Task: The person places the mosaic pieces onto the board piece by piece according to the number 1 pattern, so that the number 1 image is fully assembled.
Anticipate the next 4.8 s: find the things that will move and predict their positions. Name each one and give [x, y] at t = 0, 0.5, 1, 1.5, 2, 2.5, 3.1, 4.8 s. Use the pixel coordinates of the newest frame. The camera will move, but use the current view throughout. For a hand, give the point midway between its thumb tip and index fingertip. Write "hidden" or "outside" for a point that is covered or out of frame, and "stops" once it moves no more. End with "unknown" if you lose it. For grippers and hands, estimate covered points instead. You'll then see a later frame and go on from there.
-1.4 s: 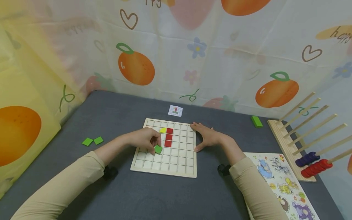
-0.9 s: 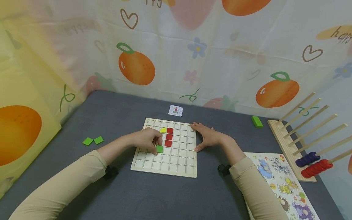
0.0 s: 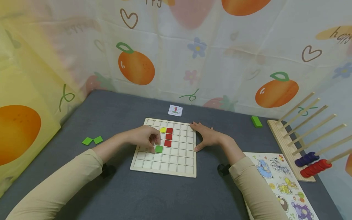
green square mosaic tile: [98, 140] [98, 140] [98, 140] [98, 140] [99, 139] [99, 139] [105, 136] [153, 143]
left hand: [153, 148] [140, 139] [126, 137] [110, 136] [99, 139] [98, 139] [104, 137] [150, 143]

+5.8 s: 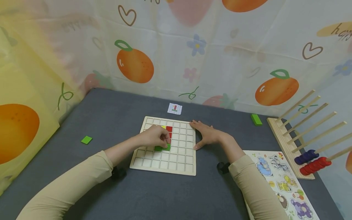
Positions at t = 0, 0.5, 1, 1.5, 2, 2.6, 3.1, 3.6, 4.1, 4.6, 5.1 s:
green square mosaic tile: [86, 140] [86, 140] [86, 140] [86, 140] [86, 140] [86, 140] [86, 140] [87, 139] [88, 139] [93, 136] [112, 132]
left hand: [164, 146] [164, 147] [164, 147] [164, 143] [153, 132] [132, 126] [101, 134] [88, 140] [89, 140] [94, 136] [111, 133]

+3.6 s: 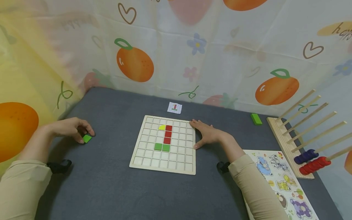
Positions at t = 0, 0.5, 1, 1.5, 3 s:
green square mosaic tile: [87, 138] [88, 138] [93, 135] [112, 131] [170, 145]
left hand: [87, 138] [89, 138] [94, 135] [111, 132] [168, 144]

